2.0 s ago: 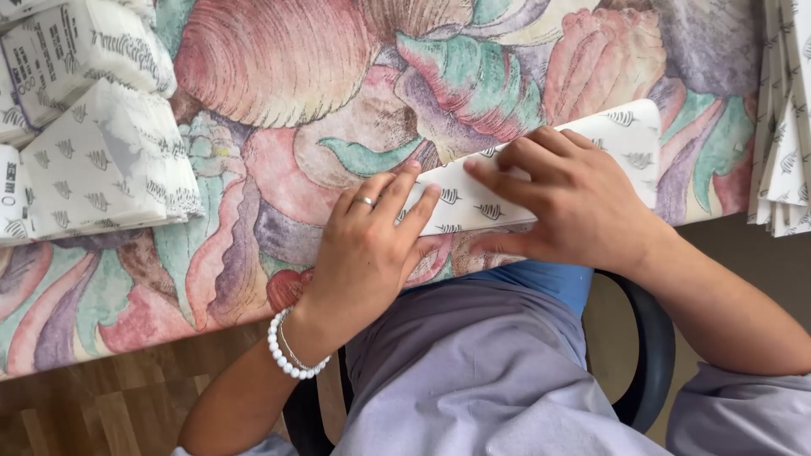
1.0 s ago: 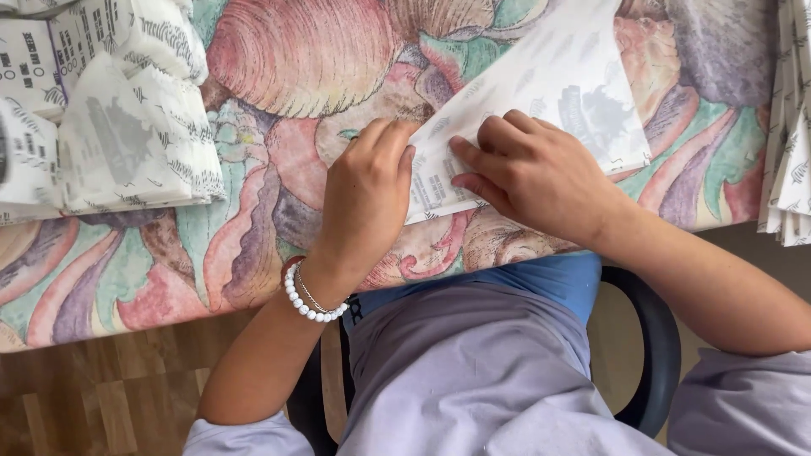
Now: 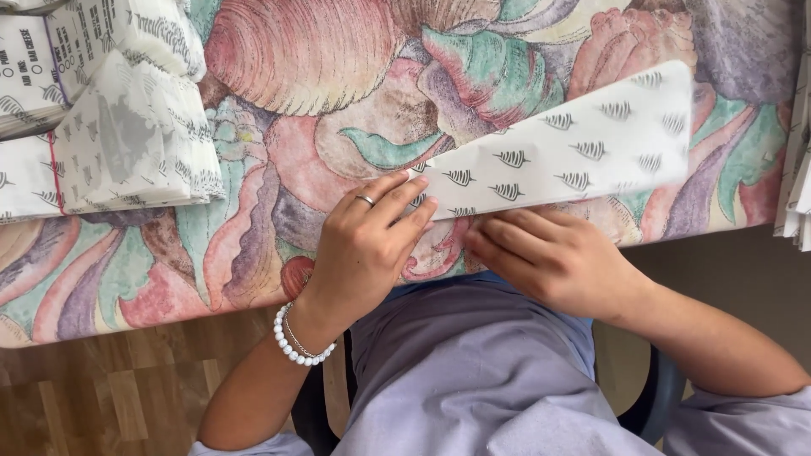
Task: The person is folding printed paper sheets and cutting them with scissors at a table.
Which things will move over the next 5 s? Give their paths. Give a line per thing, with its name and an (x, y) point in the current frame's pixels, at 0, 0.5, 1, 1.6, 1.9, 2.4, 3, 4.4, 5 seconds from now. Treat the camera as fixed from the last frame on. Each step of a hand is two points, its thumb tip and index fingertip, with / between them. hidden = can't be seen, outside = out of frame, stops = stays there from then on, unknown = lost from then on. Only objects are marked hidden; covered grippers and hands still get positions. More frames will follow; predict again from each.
white leaf-print paper folded into a cone sleeve: (558, 149) (542, 116) (545, 113) (545, 101) (540, 105) (534, 111) (563, 141) (557, 121) (522, 120)
left hand: (433, 220)/(438, 202) (410, 205)/(394, 135) (381, 158)/(389, 156) (385, 158)/(382, 118) (383, 148)/(380, 108) (369, 139)/(382, 120) (419, 217)/(422, 198) (420, 185)/(425, 195) (407, 107)/(407, 133)
right hand: (483, 245)/(476, 238) (461, 179)/(446, 168) (691, 76)/outside (612, 101)/(647, 21) (609, 104)/(651, 15) (608, 88)/outside (458, 245)/(456, 213) (465, 195)/(447, 173) (456, 104)/(485, 113)

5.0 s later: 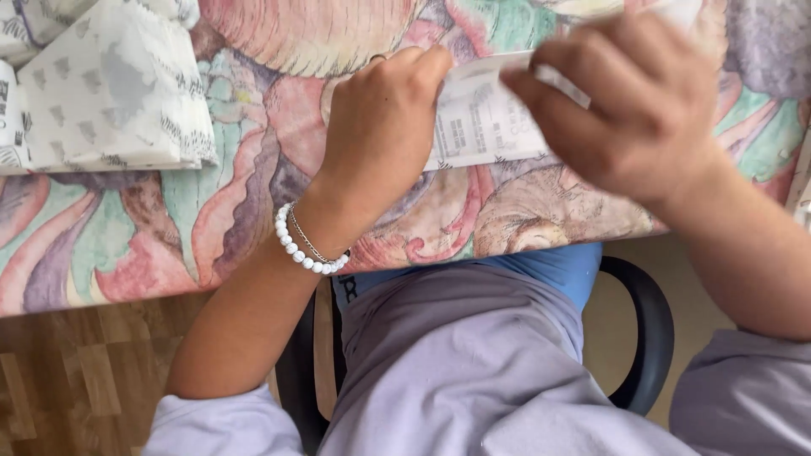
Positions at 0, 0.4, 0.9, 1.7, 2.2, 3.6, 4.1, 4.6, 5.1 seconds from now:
white leaf-print paper folded into a cone sleeve: (558, 95) (570, 76) (568, 70) (568, 68) (576, 80) (600, 99) (580, 101) stops
left hand: (429, 74)/(427, 102) (420, 72)/(435, 56) (416, 73)/(432, 67) (409, 68)/(437, 44) (432, 106)/(437, 89) (432, 152)/(442, 149) (436, 157)/(445, 151) (460, 154)/(461, 151) (458, 163)/(478, 155)
right hand: (491, 71)/(520, 84) (485, 104)/(484, 91) (484, 117)/(475, 96) (483, 122)/(472, 97) (484, 137)/(476, 92) (498, 163)/(490, 151) (539, 152)/(532, 146) (589, 149)/(579, 145) (619, 148)/(607, 141)

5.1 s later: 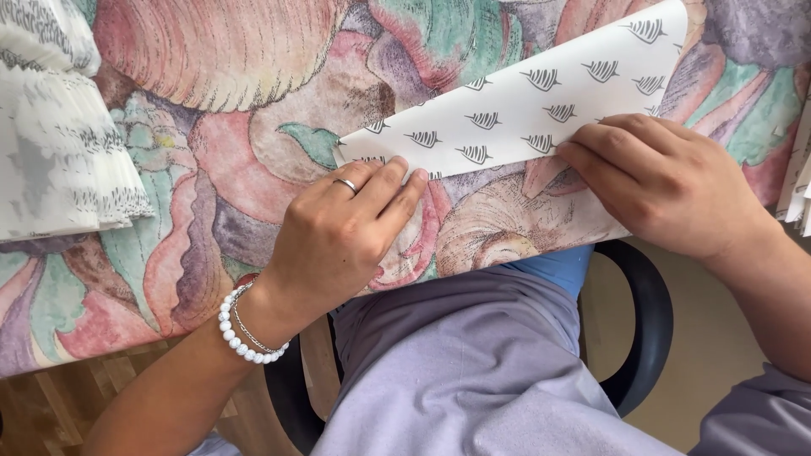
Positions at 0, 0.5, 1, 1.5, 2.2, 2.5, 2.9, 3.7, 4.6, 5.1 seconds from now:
left hand: (401, 191)/(423, 179) (400, 188)/(422, 176) (387, 184)/(402, 170) (385, 179)/(399, 171) (376, 187)/(401, 172) (386, 186)/(403, 171) (393, 190)/(401, 179) (378, 200)/(457, 162) (379, 198)/(427, 160) (363, 204)/(421, 159)
right hand: (581, 151)/(568, 144) (522, 162)/(507, 160) (520, 162)/(490, 157) (512, 161)/(500, 156) (554, 146)/(535, 151) (579, 148)/(557, 149) (426, 173)/(417, 105) (580, 141)/(573, 114) (464, 169)/(445, 99) (617, 24)/(645, 104)

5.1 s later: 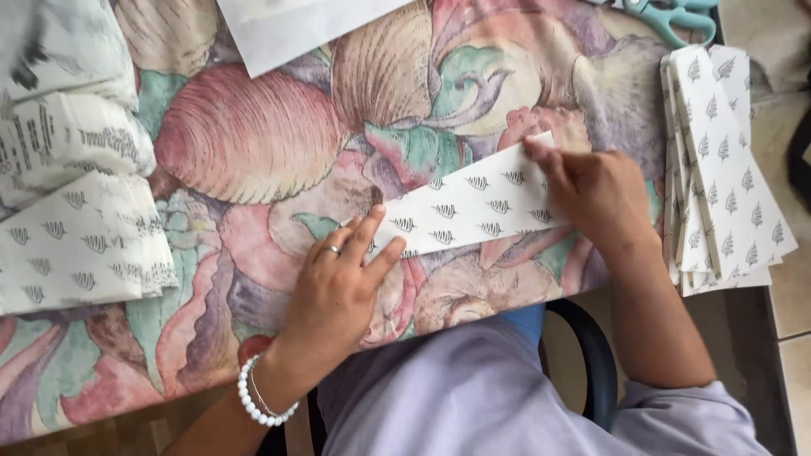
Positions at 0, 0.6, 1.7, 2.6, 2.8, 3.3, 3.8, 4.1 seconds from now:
white leaf-print paper folded into a cone sleeve: (469, 205) (471, 210) (797, 183) hidden hidden hidden hidden hidden
stack of folded leaf-print paper sleeves: (720, 171) (720, 171) (720, 171) (682, 182) (692, 177) (753, 169) (790, 102) outside
left hand: (356, 273)/(403, 239) (397, 224)/(393, 205) (524, 99)/(481, 122) (669, 185)/(644, 146) (650, 193)/(645, 141) (742, 182)/(681, 97) (754, 152)/(795, 59) (796, 171)/(799, 89)
right hand: (536, 151)/(562, 201) (430, 209)/(425, 182) outside (688, 134)/(731, 115) (692, 143)/(727, 163) (767, 146)/outside (778, 144)/outside (783, 154)/outside

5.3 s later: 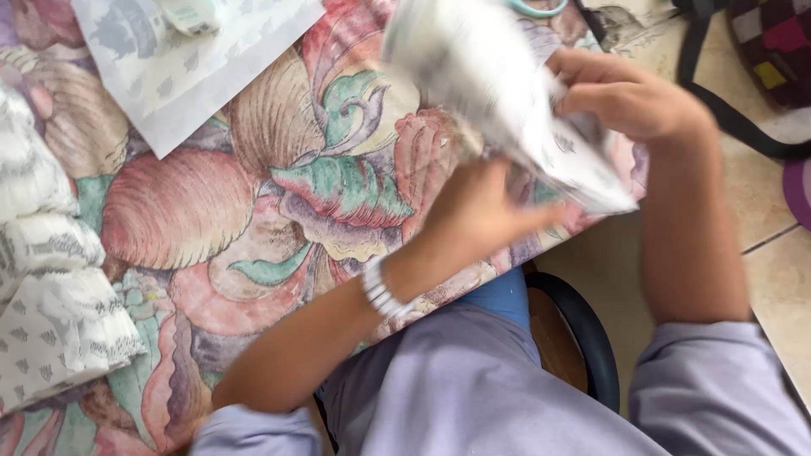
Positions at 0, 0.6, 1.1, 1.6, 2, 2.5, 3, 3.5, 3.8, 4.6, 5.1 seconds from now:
stack of folded leaf-print paper sleeves: (501, 95) (519, 152) (512, 154) (502, 153) (501, 157) (501, 155) (500, 153) (497, 155) (495, 162) (540, 80) (577, 66)
left hand: (555, 229)/(508, 215) (447, 202)/(457, 110) (443, 201)/(465, 134) (446, 189)/(464, 180) (446, 197)/(472, 186) (448, 209)/(490, 191) (437, 223)/(485, 187) (438, 224)/(483, 186) (442, 226)/(483, 187) (501, 135)/(404, 45) (569, 120)/(520, 127)
right hand: (559, 114)/(551, 107) (534, 208)/(506, 92) (538, 200)/(500, 114) (510, 195)/(509, 182) (551, 196)/(532, 184) (566, 197)/(533, 186) (577, 209)/(560, 191) (594, 206)/(546, 191) (542, 190)/(531, 168) (576, 40)/(581, 40) (565, 101)/(562, 85)

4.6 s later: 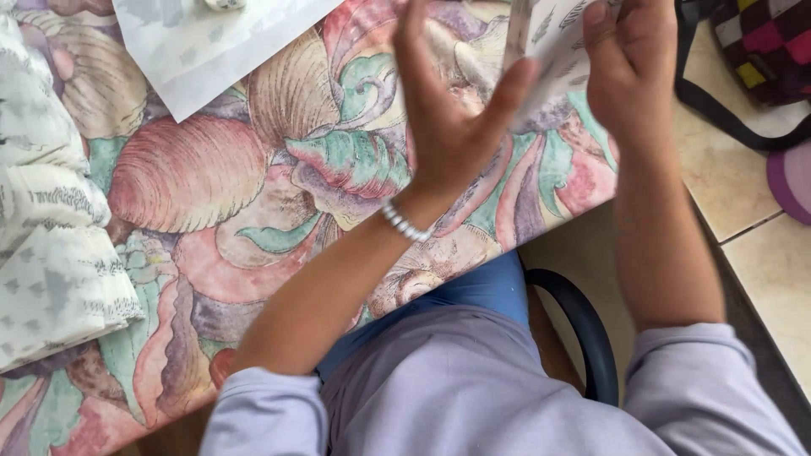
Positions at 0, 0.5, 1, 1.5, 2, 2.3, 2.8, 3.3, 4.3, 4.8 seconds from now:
stack of folded leaf-print paper sleeves: (555, 44) (594, 23) (580, 62) (563, 67) (555, 58) stops
flat translucent printed paper sheet: (209, 41) (209, 41) (209, 41) (209, 41) (209, 41) (209, 41) outside outside outside (202, 37)
left hand: (525, 74)/outside (587, 70)/(536, 87) (558, 105)/(543, 101) (561, 135)/(555, 134) (286, 87)/(257, 50) (203, 75)/(192, 60) (192, 63)/(182, 55) (178, 36)/(174, 33) outside/(94, 19) (147, 64)/(128, 73)
right hand: (589, 8)/(593, 8) (578, 66)/(574, 52) (597, 52)/(614, 35) (579, 63)/(583, 31) (571, 60)/(591, 1) (244, 104)/(194, 40) (196, 4)/(202, 10) (226, 36)/(191, 7) (207, 29)/(203, 22) unknown

